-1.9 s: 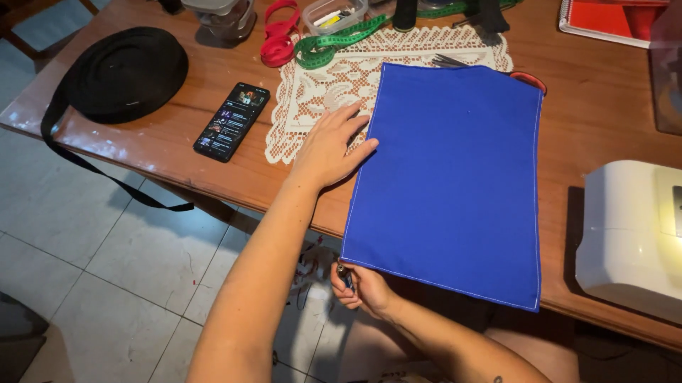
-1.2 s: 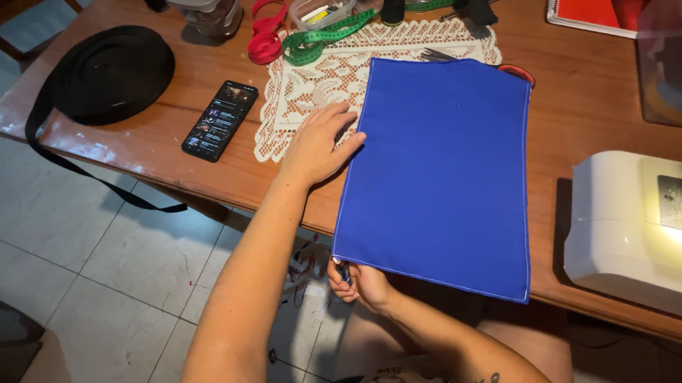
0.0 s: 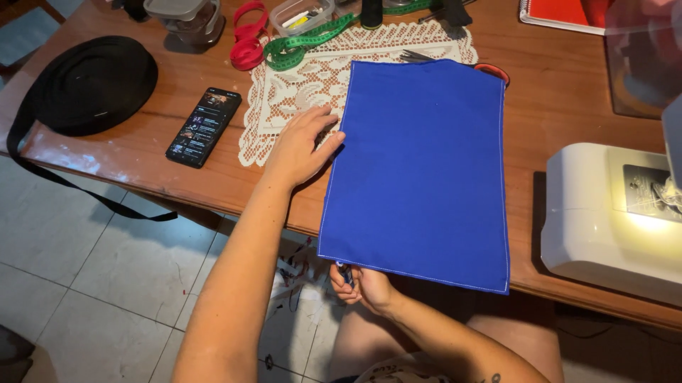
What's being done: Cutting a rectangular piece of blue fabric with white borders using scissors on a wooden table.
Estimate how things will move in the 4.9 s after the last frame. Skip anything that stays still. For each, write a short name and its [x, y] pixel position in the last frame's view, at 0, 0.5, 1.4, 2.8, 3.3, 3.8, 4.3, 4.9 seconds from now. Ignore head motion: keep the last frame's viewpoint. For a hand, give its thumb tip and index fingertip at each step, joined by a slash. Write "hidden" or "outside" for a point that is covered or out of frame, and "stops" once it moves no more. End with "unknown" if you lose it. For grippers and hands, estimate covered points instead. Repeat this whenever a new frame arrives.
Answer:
small dark blue lighter: [346, 273] [352, 275] [366, 278] [388, 283] [394, 286] [402, 287] [411, 289] [422, 292]
right hand: [350, 248]/[337, 281] [354, 249]/[343, 282] [365, 268]/[364, 290] [388, 268]/[385, 297] [395, 273]/[392, 298] [403, 271]/[399, 301] [414, 272]/[407, 301] [424, 275]/[419, 306]

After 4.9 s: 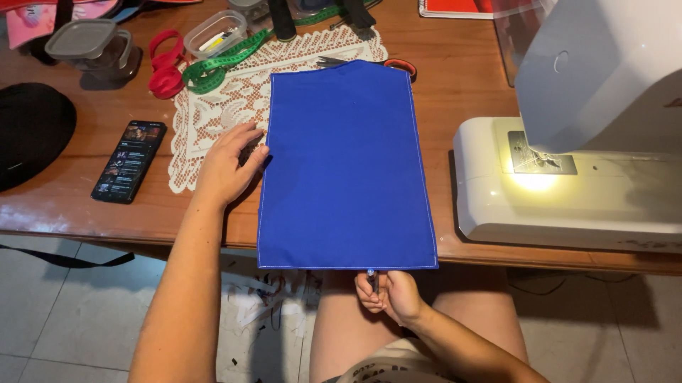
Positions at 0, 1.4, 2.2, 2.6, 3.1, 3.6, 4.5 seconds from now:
blue fabric rectangle with white stitching: [344, 169] [344, 169] [344, 169] [344, 169] [344, 169] [344, 169] [320, 198]
small dark blue lighter: [374, 282] [395, 283] [406, 282] [413, 280] [420, 278] [432, 276] [442, 277]
left hand: [265, 148]/[263, 131] [264, 150]/[262, 134] [263, 150]/[260, 134] [263, 150]/[259, 134] [263, 150]/[260, 133] [263, 148]/[255, 125] [386, 203]/[370, 158]
right hand: [374, 265]/[373, 295] [397, 267]/[394, 296] [413, 267]/[404, 295] [420, 266]/[412, 297] [424, 271]/[420, 295] [433, 269]/[430, 293] [450, 274]/[437, 284]

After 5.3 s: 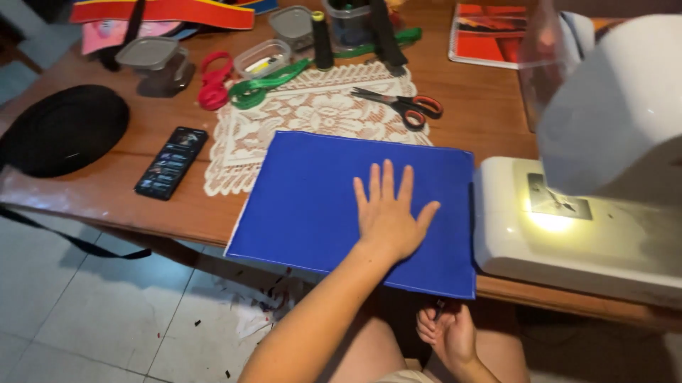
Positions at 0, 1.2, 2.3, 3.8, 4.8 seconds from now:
small dark blue lighter: [438, 311] [329, 294] [247, 278] [258, 280] [271, 282]
left hand: [436, 203]/[407, 167] [118, 294]/[134, 275] [214, 165]/[220, 170] stops
right hand: [452, 300]/[434, 318] [334, 272]/[320, 304] [243, 264]/[243, 288] [258, 267]/[254, 289] [270, 268]/[265, 292]

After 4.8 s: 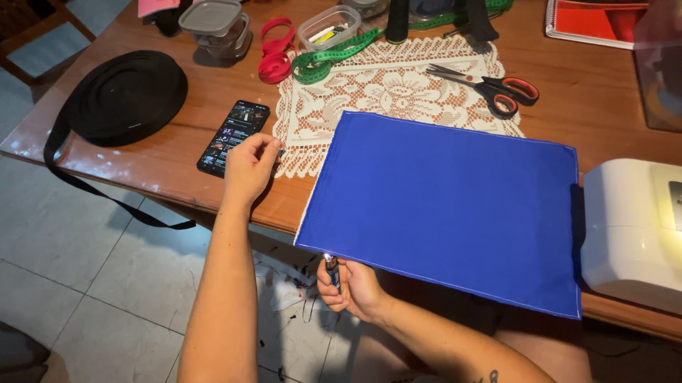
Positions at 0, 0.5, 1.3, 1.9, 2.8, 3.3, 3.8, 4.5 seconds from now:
small dark blue lighter: [334, 272] [339, 274] [351, 277] [361, 279] [376, 283] [378, 284] [384, 286] [393, 288]
right hand: [332, 257]/[329, 283] [338, 261]/[336, 285] [351, 264]/[348, 288] [361, 267]/[358, 292] [376, 268]/[373, 294] [379, 269]/[375, 295] [384, 270]/[381, 296] [394, 273]/[390, 298]

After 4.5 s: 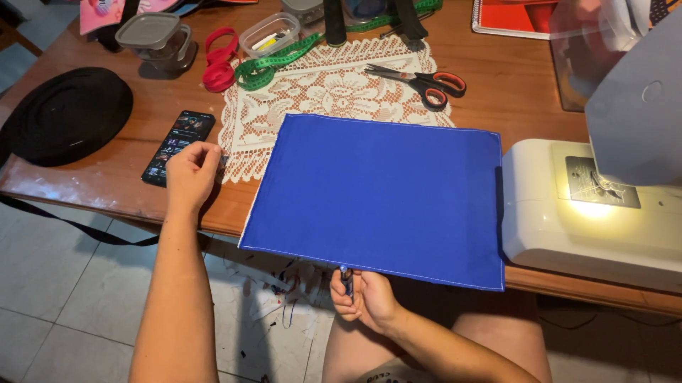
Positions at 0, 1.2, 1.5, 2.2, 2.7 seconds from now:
small dark blue lighter: [347, 282] [365, 285] [369, 285] [381, 286] [388, 288]
right hand: [348, 267]/[344, 292] [367, 271]/[363, 295] [370, 271]/[367, 296] [381, 271]/[378, 296] [390, 274]/[386, 298]

